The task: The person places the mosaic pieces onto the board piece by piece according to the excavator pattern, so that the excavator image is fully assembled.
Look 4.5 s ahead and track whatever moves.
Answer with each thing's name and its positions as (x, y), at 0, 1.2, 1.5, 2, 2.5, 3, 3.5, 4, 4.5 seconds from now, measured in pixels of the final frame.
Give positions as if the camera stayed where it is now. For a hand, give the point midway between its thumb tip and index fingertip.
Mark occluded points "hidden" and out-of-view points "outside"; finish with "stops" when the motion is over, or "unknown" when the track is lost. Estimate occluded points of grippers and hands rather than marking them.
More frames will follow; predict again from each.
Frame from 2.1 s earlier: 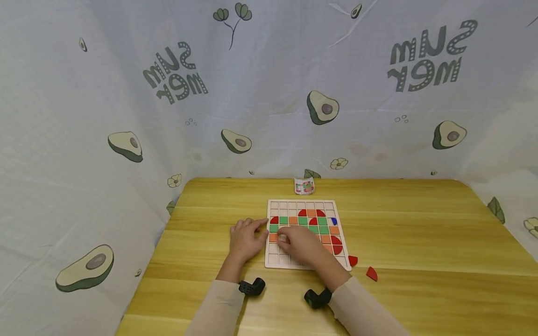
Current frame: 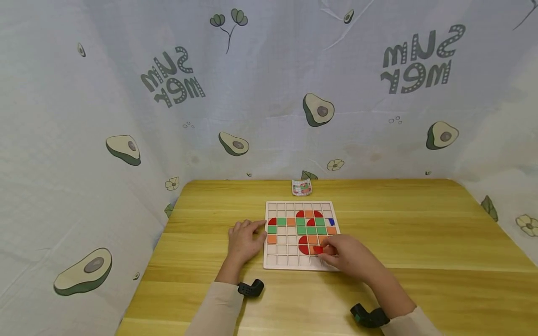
red quarter-circle mosaic piece: (319, 250) (272, 248) stops
red quarter-circle mosaic piece: (369, 273) (369, 273) (369, 273) (370, 273) (365, 271) (333, 260) (284, 249) (280, 247) (281, 247)
right hand: (331, 258) (298, 254) (333, 259) (377, 277) (376, 278) (344, 266) (294, 256) (290, 252) (290, 253)

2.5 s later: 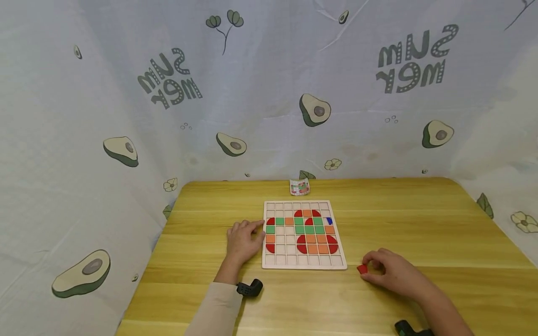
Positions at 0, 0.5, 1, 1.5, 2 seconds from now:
red quarter-circle mosaic piece: (362, 269) (331, 258) (283, 249) (278, 246) (279, 247)
right hand: (373, 276) (341, 265) (293, 255) (288, 252) (288, 252)

